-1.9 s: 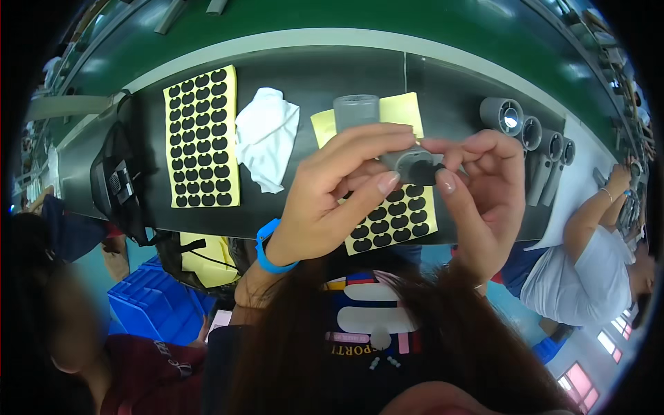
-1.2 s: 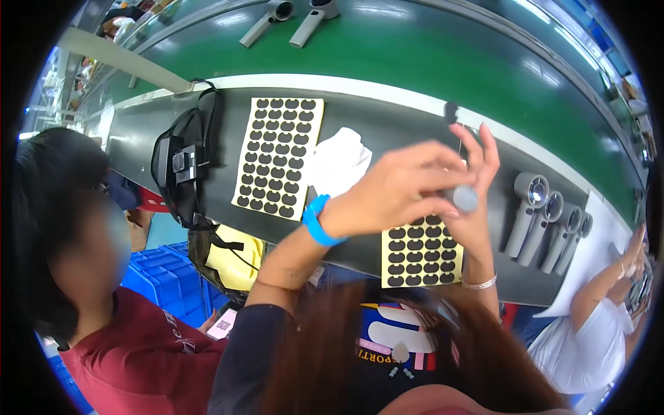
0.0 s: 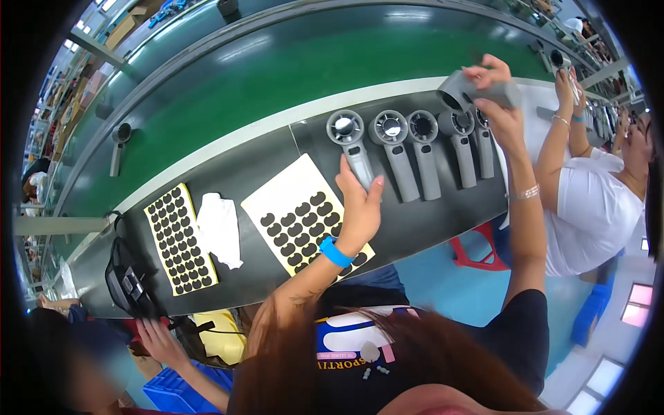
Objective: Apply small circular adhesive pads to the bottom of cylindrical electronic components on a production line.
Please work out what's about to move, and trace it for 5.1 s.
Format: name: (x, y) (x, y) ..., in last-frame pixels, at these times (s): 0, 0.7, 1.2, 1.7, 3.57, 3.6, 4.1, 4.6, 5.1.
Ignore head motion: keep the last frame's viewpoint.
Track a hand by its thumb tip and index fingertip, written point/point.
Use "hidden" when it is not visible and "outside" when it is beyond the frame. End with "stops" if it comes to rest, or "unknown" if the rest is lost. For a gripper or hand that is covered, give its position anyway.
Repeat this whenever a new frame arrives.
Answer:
gray handheld fan: (475, 93) (275, 188) (242, 228) (250, 235) (262, 232) (262, 232) (265, 232) (264, 233) (255, 230)
gray handheld fan: (351, 145) (366, 153) stops
black adhesive pad: hidden (249, 137) (267, 190) (290, 248) (301, 251) (301, 251) (304, 254) (308, 257) (274, 250)
left hand: (379, 178)/(345, 155) (321, 209)/(303, 188) (286, 240)/(265, 210) (295, 255)/(279, 220) (293, 258)/(298, 234) (294, 258)/(299, 233) (295, 259)/(297, 235) (302, 261)/(304, 237) (283, 251)/(270, 239)
right hand: (475, 100)/(480, 86) (302, 206)/(270, 183) (283, 223)/(249, 172) (302, 243)/(300, 199) (315, 251)/(321, 213) (315, 251)/(321, 213) (320, 254)/(321, 218) (325, 252)/(321, 218) (304, 238)/(275, 221)

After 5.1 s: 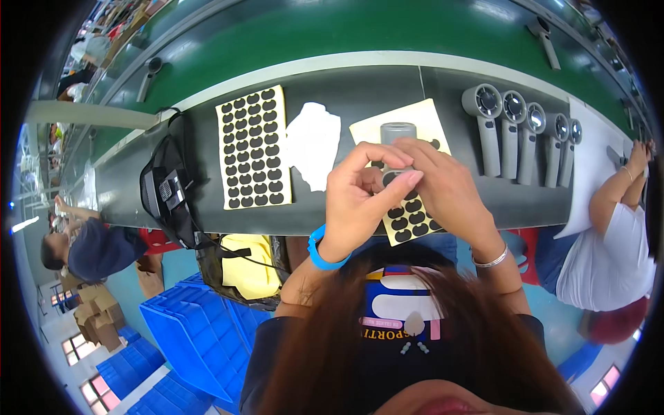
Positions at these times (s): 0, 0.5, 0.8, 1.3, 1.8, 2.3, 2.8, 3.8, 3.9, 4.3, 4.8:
gray handheld fan: (398, 147) (383, 29) outside (350, 12) stops
gray handheld fan: (486, 124) (486, 124) (486, 124) (486, 124) (486, 124) (486, 124) (486, 124) (342, 172) (346, 172) (360, 169) (355, 168)
left hand: (409, 181)/(399, 165) (364, 138)/(365, 105) (363, 149)/(369, 128) (213, 392)/(200, 403) outside outside (392, 176)/(410, 167) (349, 133)/(352, 130) (351, 133)/(355, 129) (364, 130)/(370, 130) (363, 131)/(360, 120)
right hand: (419, 178)/(400, 150) (422, 53)/(388, 37) (415, 9)/(394, 0) (478, 70)/(455, 48) (479, 84)/(455, 59) (491, 130)/(476, 107) (481, 170)/(496, 163) (405, 164)/(404, 135) (407, 157)/(406, 133) (396, 151)/(398, 139) (441, 149)/(443, 139)

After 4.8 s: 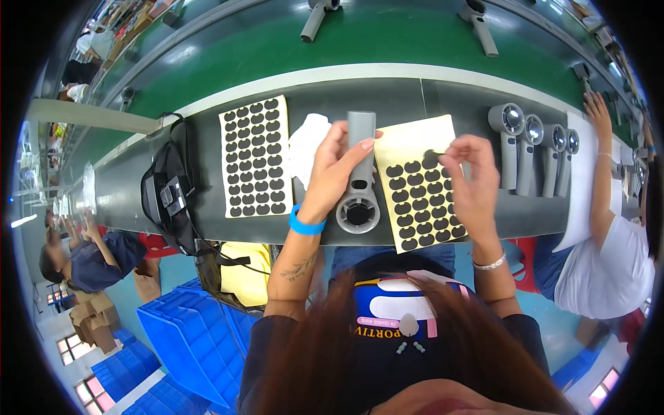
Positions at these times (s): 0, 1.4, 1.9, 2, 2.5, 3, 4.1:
gray handheld fan: (359, 176) (412, 172) (405, 171) (405, 172) (409, 173) (411, 173) (416, 181)
black adhesive pad: (432, 157) (461, 207) (424, 209) (425, 209) (429, 210) (429, 210) (433, 215)
left hand: (370, 141)/(367, 130) (407, 203)/(419, 172) (411, 219)/(424, 182) (415, 223)/(427, 183) (417, 225)/(431, 186) (418, 222)/(431, 188) (426, 219)/(434, 195)
right hand: (445, 160)/(448, 151) (471, 211)/(498, 175) (442, 210)/(460, 181) (441, 211)/(462, 181) (444, 211)/(466, 178) (444, 211)/(466, 178) (454, 214)/(470, 187)

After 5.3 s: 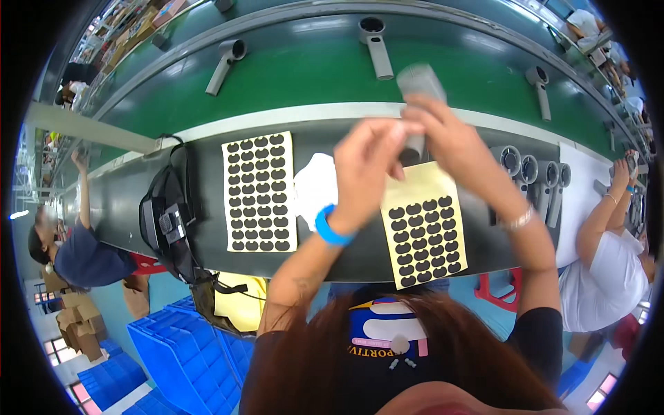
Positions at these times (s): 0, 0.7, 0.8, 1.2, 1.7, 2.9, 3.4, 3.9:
gray handheld fan: (419, 104) (464, 89) stops
gray handheld fan: (376, 45) (374, 43) (393, 79) (432, 226) (442, 213) (430, 225) (434, 228) (440, 227)
black adhesive pad: hidden hidden (440, 200) (440, 200) (442, 204) (443, 234) stops
left hand: (396, 132)/(403, 130) (350, 52)/(338, 46) (356, 86)/(335, 64) (413, 216)/(426, 185) (419, 203)/(441, 173) (427, 248)/(437, 212) (425, 241)/(437, 215) (425, 240)/(438, 215)
right hand: (430, 136)/(408, 114) (472, 142)/(468, 124) (465, 181)/(464, 171) (448, 203)/(450, 199) (454, 203)/(456, 201) (457, 236)/(479, 223) stops

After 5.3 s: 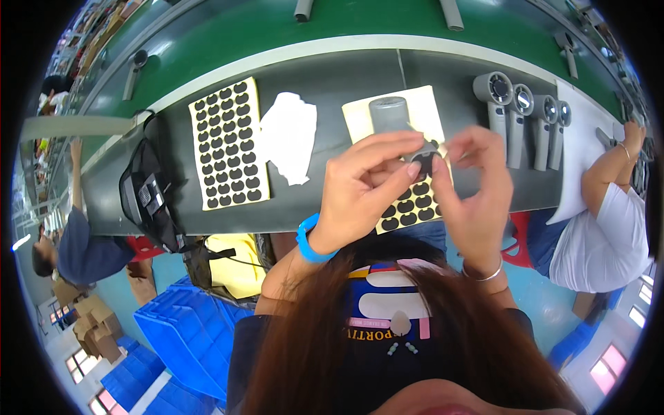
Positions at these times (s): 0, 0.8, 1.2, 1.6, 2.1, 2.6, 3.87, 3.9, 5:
gray handheld fan: (397, 127) (274, 27) outside (217, 5) stops
gray handheld fan: (451, 12) (451, 12) (451, 12) outside (375, 84) (375, 111) (394, 136) stops
black adhesive pad: hidden hidden hidden hidden (410, 135) (408, 136) (424, 171) stops
left hand: (408, 166)/(417, 141) (310, 46)/(320, 46) (306, 12)/(302, 4) (437, 13)/(409, 4) (366, 94)/(348, 56) (376, 127)/(370, 90) (408, 181)/(419, 141) (408, 181)/(420, 142) (411, 186)/(422, 148)
right hand: (441, 161)/(454, 144) (368, 47)/(331, 34) outside (449, 124)/(443, 113) (424, 140)/(423, 132) (420, 139)/(423, 133) (442, 172)/(463, 135) stops

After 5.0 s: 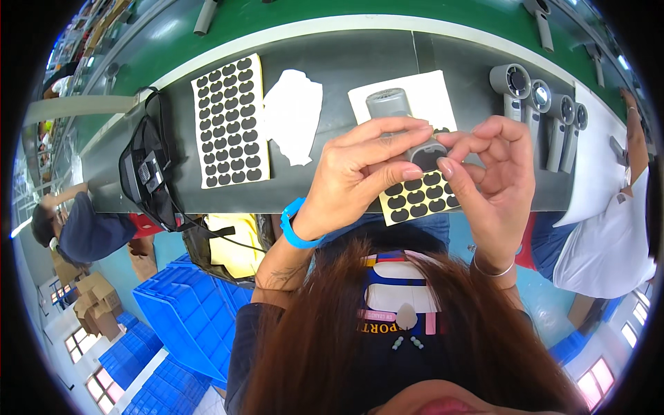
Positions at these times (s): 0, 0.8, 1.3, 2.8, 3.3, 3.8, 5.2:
gray handheld fan: (398, 118) (402, 122) (363, 84) outside stops
gray handheld fan: (542, 23) (542, 23) (542, 23) (542, 23) (542, 23) (542, 23) (423, 119)
black adhesive pad: hidden hidden hidden (438, 128) (438, 128) (456, 130) hidden
left hand: (414, 174)/(427, 134) (416, 174)/(432, 142) (372, 109)/(375, 92) (396, 150)/(398, 89) (417, 161)/(423, 101) (419, 159)/(422, 98) (414, 146)/(411, 100)
right hand: (445, 164)/(474, 125) (445, 167)/(472, 123) (375, 118)/(367, 94) (484, 130)/(480, 120) (435, 134)/(439, 125) (462, 134)/(466, 132) (431, 136)/(468, 99)

